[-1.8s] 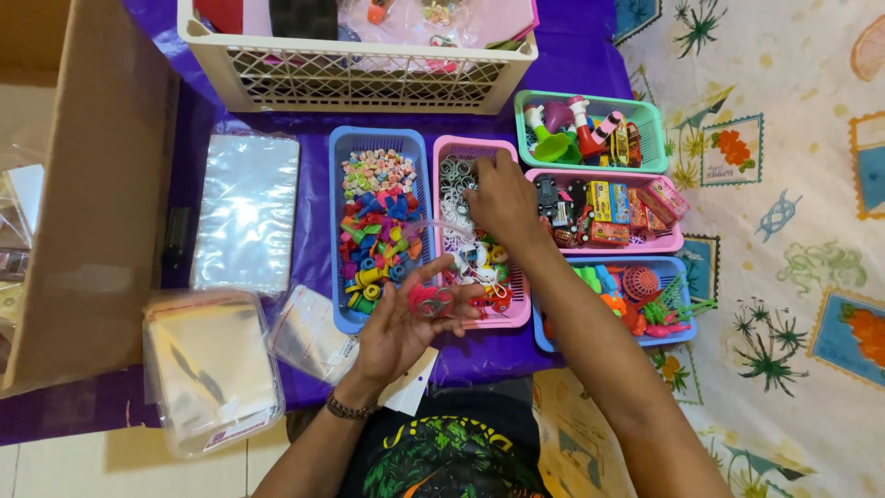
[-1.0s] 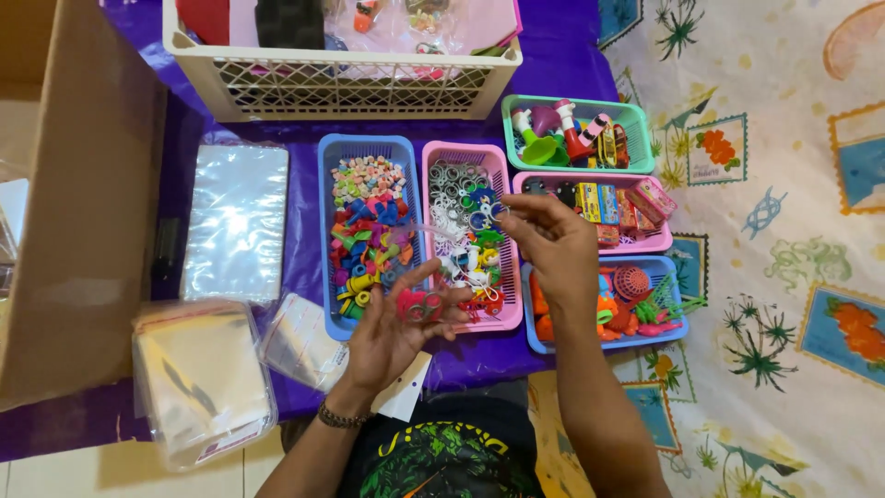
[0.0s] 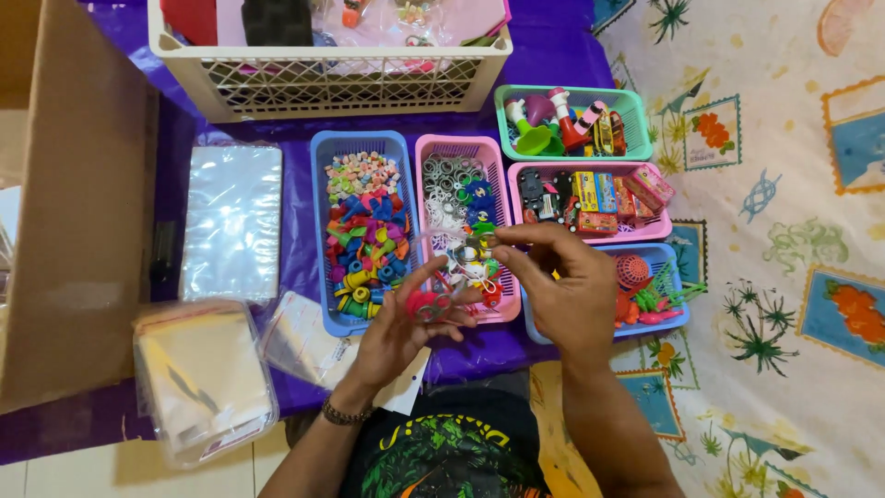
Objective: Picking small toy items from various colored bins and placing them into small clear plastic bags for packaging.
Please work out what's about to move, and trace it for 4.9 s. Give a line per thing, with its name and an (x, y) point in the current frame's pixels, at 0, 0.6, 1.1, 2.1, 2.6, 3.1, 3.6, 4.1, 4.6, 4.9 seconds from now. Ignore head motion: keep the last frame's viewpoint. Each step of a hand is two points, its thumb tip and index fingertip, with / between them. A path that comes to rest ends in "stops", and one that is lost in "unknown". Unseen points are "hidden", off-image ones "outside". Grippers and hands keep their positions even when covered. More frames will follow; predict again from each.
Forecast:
clear plastic bag with red toys: (431, 288) (454, 299) (378, 267) (382, 270) (384, 270) (398, 274) (419, 272) (437, 282) (425, 279) (418, 275)
small silver toy handcuffs: (477, 245) (451, 322) (388, 291) (387, 294) (389, 297) (406, 301) (424, 300) (432, 308) (422, 307) (416, 303)
small white plastic toy bunch: hidden hidden (456, 239) (493, 215) (509, 212) (487, 248) (455, 277) (472, 288) (476, 269) (467, 284)
left hand: (379, 293)/(442, 259) (401, 300)/(466, 283) (329, 283)/(392, 243) (328, 283)/(395, 243) (333, 285)/(400, 247) (350, 283)/(422, 252) (371, 286)/(430, 253) (384, 292)/(451, 264) (373, 287)/(442, 261) (363, 286)/(432, 255)
right hand: (490, 244)/(500, 230) (477, 303)/(450, 305) (470, 229)/(467, 222) (512, 215)/(498, 197) (535, 201)/(526, 194) (507, 251)/(497, 237) (469, 284)/(460, 279) (476, 299)/(457, 269) (494, 269)/(488, 261) (477, 276)/(476, 264)

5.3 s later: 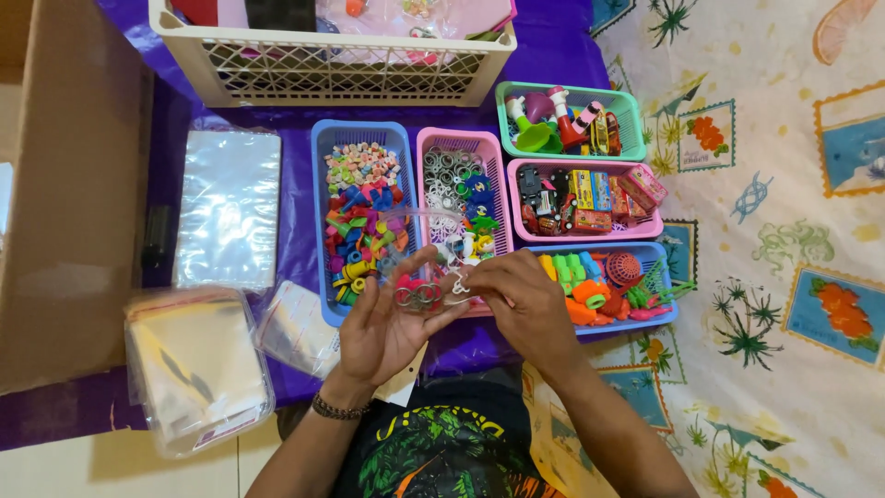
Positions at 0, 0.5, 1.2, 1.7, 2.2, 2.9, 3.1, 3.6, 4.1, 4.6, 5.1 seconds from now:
clear plastic bag with red toys: (420, 267) (421, 268) (429, 267) (434, 271) (427, 267) (449, 282) (453, 283) (446, 285) (459, 275) (468, 285) (475, 291)
small silver toy handcuffs: (418, 295) (420, 296) (426, 296) (428, 298) (426, 294) (439, 310) (443, 309) (437, 314) (459, 306) (470, 312) (469, 329)
small white plastic toy bunch: (460, 284) (467, 286) (467, 289) (483, 282) (473, 288) (532, 244) (494, 241) (443, 286) (456, 284) (465, 289) (475, 296)
left hand: (364, 275)/(429, 248) (368, 275)/(436, 246) (376, 275)/(442, 251) (384, 283)/(444, 253) (380, 277)/(442, 249) (403, 299)/(458, 259) (412, 307)/(457, 253) (403, 305)/(453, 253) (419, 301)/(434, 253) (437, 286)/(443, 286) (475, 283)/(474, 250)
right hand: (474, 283)/(459, 281) (496, 282)/(477, 286) (485, 290)/(467, 290) (503, 288)/(488, 289) (486, 287)/(470, 283) (536, 247)/(537, 229) (512, 242)/(510, 222) (495, 226)/(479, 219) (486, 278)/(487, 272) (502, 264)/(491, 246) (500, 263)/(491, 265)

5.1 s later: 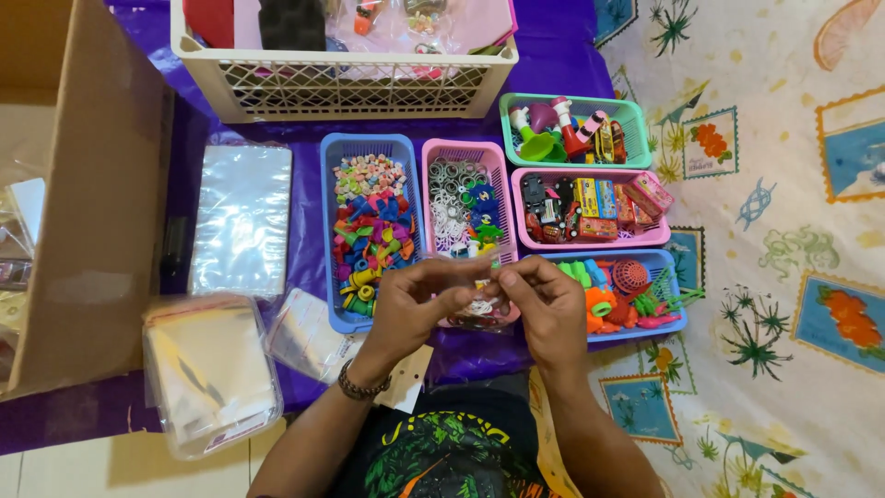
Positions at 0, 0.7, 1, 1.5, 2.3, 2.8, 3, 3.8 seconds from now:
clear plastic bag with red toys: (478, 300) (471, 339) (469, 335) (462, 334) (449, 316) (439, 308) (440, 307) (463, 311)
small silver toy handcuffs: (473, 337) (471, 361) (467, 358) (460, 358) hidden hidden hidden hidden
small white plastic toy bunch: (478, 306) (470, 336) (469, 332) (463, 336) (446, 321) (437, 311) (436, 308) (457, 321)
left hand: (478, 293)/(478, 260) (475, 298)/(471, 289) (470, 299)/(470, 291) (468, 297)/(468, 282) (448, 290)/(446, 270) (433, 280)/(440, 266) (429, 278)/(438, 264) (444, 289)/(449, 274)
right hand: (504, 273)/(495, 275) (478, 280)/(487, 255) (479, 274)/(485, 256) (471, 282)/(467, 277) (588, 255)/(587, 254) (482, 381)/(451, 365) (468, 370)/(468, 369) (503, 290)/(500, 285)

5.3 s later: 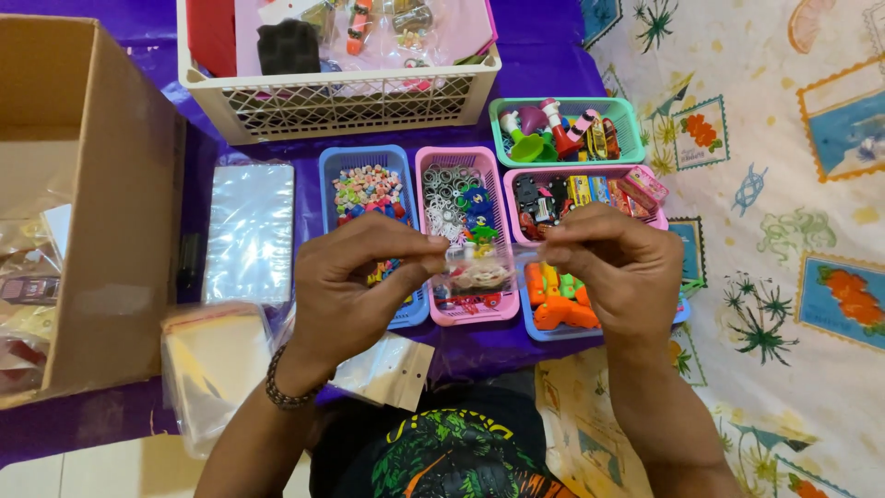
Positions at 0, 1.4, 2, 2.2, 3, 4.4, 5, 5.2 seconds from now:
clear plastic bag with red toys: (478, 274) (494, 287) (498, 292) (486, 309) (454, 302) (433, 337) (369, 324) (325, 312)
small white plastic toy bunch: (480, 277) (496, 292) (500, 296) (484, 311) hidden (434, 338) (361, 326) (313, 316)
left hand: (441, 259)/(442, 242) (454, 289)/(454, 282) (441, 298)/(443, 257) (452, 316)/(453, 279) (455, 322)/(452, 278) (416, 329)/(403, 298) (315, 305)/(344, 292) (270, 299)/(292, 283)
right hand: (546, 251)/(555, 234) (565, 269)/(582, 263) (581, 271)/(606, 216) (510, 338)/(519, 216) (458, 320)/(466, 256) (458, 319)/(458, 307) (394, 271)/(389, 285) (346, 264)/(335, 268)

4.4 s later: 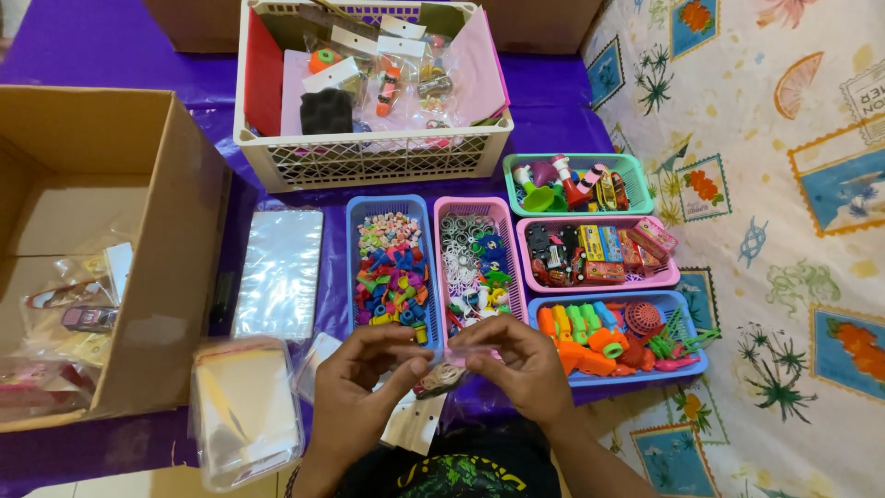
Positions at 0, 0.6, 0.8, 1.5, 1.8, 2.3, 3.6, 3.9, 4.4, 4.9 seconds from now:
clear plastic bag with red toys: (442, 373) (394, 356) (360, 341) (285, 330) (245, 333) (152, 351) (97, 354) stops
small white plastic toy bunch: (442, 373) (389, 356) (352, 342) (275, 339) (234, 343) (139, 361) hidden (99, 352) stops
left hand: (426, 364)/(415, 335) (334, 338)/(361, 328) (295, 332)/(315, 318) (265, 369)/(249, 342) (213, 383)/(204, 362) (105, 402)/(66, 384) (9, 410)/outside (293, 423)/(278, 398) (368, 433)/(365, 420) (265, 415)/(263, 404)
right hand: (466, 357)/(466, 345) (408, 309)/(403, 322) (365, 301)/(354, 305) (283, 355)/(280, 330) (232, 356)/(233, 341) (136, 365)/(134, 347) (200, 373)/(163, 374) (401, 396)/(394, 386) (393, 423)/(388, 415) (360, 464)/(351, 450)

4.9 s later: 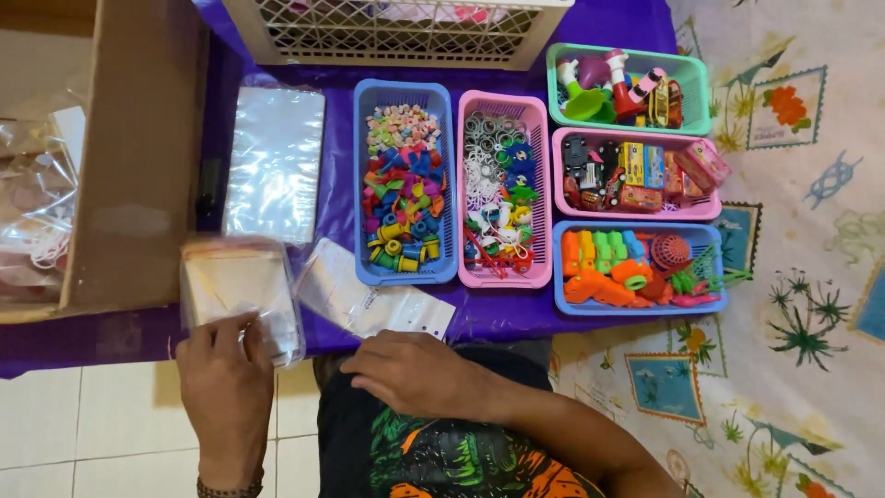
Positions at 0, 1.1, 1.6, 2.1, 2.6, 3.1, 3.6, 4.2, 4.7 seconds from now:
empty clear plastic bag: (246, 300) (458, 357) (475, 337) (469, 325) (447, 198) (372, 207) (383, 229) (362, 241) (374, 243)
left hand: (252, 326)/(249, 314) (449, 329)/(448, 324) (444, 330)/(440, 322) (430, 326)/(433, 325) (359, 198)/(395, 148) (354, 219)/(359, 191) (345, 241)/(357, 194) (329, 236)/(311, 192) (340, 242)/(319, 191)
right hand: (354, 384)/(345, 370) (474, 329)/(473, 312) (514, 310)/(515, 302) (507, 308)/(505, 304) (485, 197)/(485, 189) (393, 198)/(394, 192) (398, 243)/(394, 203) (394, 258)/(384, 228) (395, 257)/(387, 210)

